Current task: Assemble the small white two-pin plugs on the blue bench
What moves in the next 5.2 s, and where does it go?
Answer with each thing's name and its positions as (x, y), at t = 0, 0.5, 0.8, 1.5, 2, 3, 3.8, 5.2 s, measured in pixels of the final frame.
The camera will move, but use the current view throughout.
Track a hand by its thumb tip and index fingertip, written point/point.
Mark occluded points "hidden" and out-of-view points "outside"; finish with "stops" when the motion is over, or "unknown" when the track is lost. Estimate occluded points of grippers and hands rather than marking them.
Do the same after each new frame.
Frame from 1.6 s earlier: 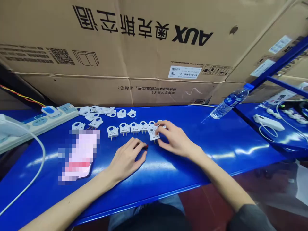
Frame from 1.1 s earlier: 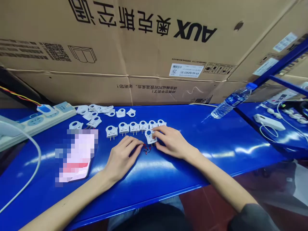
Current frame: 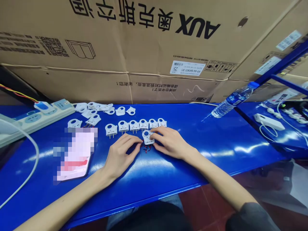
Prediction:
white two-pin plug: (148, 137) (151, 134) (150, 135) (145, 138) (145, 138) (146, 137) (164, 116) hidden
left hand: (139, 143)/(143, 143) (141, 144)/(142, 143) (142, 144)/(143, 144) (144, 142)/(145, 143) (140, 141)/(141, 141) (137, 142)/(137, 137) (139, 144)/(140, 140) (144, 149)/(147, 148)
right hand: (154, 142)/(150, 139) (157, 138)/(153, 135) (156, 140)/(152, 137) (153, 143)/(149, 140) (152, 143)/(148, 140) (153, 142)/(145, 137) (169, 122)/(163, 109) (166, 129)/(164, 127)

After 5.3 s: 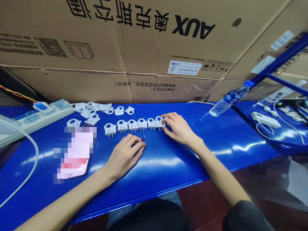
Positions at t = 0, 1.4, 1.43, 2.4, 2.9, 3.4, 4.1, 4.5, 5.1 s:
white two-pin plug: (160, 122) (143, 140) (143, 140) (162, 120) (161, 121) hidden hidden (162, 119) (162, 119)
white two-pin plug: (152, 123) (152, 123) (152, 123) (152, 123) (152, 123) (152, 127) (150, 125) (146, 130) (144, 133)
small red and black wires: hidden hidden hidden (144, 139) (144, 145) stops
left hand: (142, 147)/(146, 145) (139, 140)/(140, 140) (139, 140)/(140, 140) (146, 151)/(147, 147) (140, 146)/(141, 144) (142, 149)/(143, 147) (139, 141)/(141, 141) (138, 134)/(137, 136) (139, 136)/(139, 138)
right hand: (165, 127)/(162, 125) (151, 143)/(147, 143) (151, 143)/(147, 143) (166, 123)/(164, 122) (163, 124)/(159, 118) (154, 132)/(153, 128) (155, 131)/(152, 129) (152, 135)/(150, 134) (151, 138)/(148, 137)

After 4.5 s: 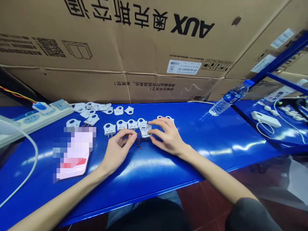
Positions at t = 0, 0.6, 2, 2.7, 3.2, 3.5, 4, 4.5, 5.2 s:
white two-pin plug: (145, 130) (143, 133) (142, 135) (154, 119) (152, 122) stops
white two-pin plug: (141, 122) (141, 122) (141, 122) (141, 122) (141, 122) (141, 122) (141, 122) (141, 124) (144, 132)
left hand: (137, 134)/(136, 136) (139, 136)/(138, 137) (140, 137)/(141, 137) (141, 144)/(144, 142) (140, 146)/(141, 144) (136, 144)/(138, 144) (134, 143)/(136, 143) (137, 144)/(138, 144) (140, 145)/(142, 145)
right hand: (152, 135)/(149, 134) (150, 138)/(147, 137) (149, 141)/(144, 140) (158, 124)/(156, 121) (156, 126)/(155, 124) (157, 126)/(155, 122) (161, 125)/(156, 119) (148, 137)/(141, 131) (148, 137)/(145, 134)

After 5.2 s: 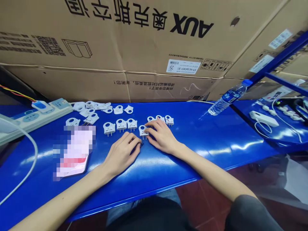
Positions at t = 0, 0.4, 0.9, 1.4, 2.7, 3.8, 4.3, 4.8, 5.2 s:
white two-pin plug: (143, 131) (143, 131) (143, 132) (143, 131) (140, 136) (140, 135) (143, 128) (142, 125) (141, 124)
left hand: (140, 144)/(141, 144) (143, 146)/(145, 142) (139, 144)/(144, 142) (137, 140)/(139, 139) (135, 135)/(137, 134) (135, 135)/(133, 134) (135, 136)/(136, 132) (131, 134)/(131, 131) (129, 132)/(130, 125)
right hand: (148, 136)/(144, 133) (148, 135)/(145, 134) (148, 135)/(145, 134) (149, 136)/(145, 134) (145, 140)/(144, 139) (145, 140)/(145, 139) (147, 134)/(146, 132) (146, 128)/(146, 126) (147, 130)/(143, 128)

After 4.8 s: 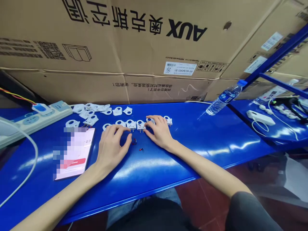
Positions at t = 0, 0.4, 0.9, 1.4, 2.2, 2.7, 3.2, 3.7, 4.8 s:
white two-pin plug: (131, 124) (131, 124) (132, 127) (142, 133) (147, 130) (147, 130) (147, 131) (146, 133) (142, 137)
left hand: (130, 134)/(130, 131) (128, 133)/(129, 126) (129, 131)/(128, 129) (136, 139)/(138, 135) (142, 152)/(145, 151) (138, 144)/(141, 145) (139, 143)/(138, 143) (137, 139)/(138, 138) (137, 138)/(139, 137)
right hand: (145, 129)/(145, 126) (146, 131)/(142, 128) (146, 130)/(142, 126) (144, 140)/(138, 123) (150, 135)/(144, 121) (149, 136)/(143, 121) (149, 136)/(143, 122) (149, 137)/(141, 124) (146, 142)/(137, 129)

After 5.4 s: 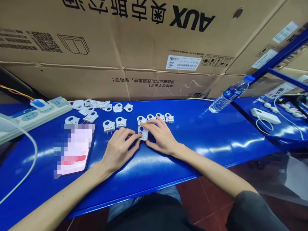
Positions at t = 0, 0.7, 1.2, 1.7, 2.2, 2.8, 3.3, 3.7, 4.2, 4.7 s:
white two-pin plug: (143, 133) (132, 123) stops
white two-pin plug: (121, 122) (121, 122) (121, 122) (121, 122) (120, 122) (128, 120) (145, 135) stops
left hand: (138, 139)/(141, 135) (129, 129)/(130, 126) (130, 130)/(130, 128) (128, 130)/(130, 125) (120, 128)/(120, 122) (124, 128)/(125, 124) (138, 140)/(141, 136) (137, 139)/(139, 137) (134, 140)/(133, 140) (135, 138)/(136, 140)

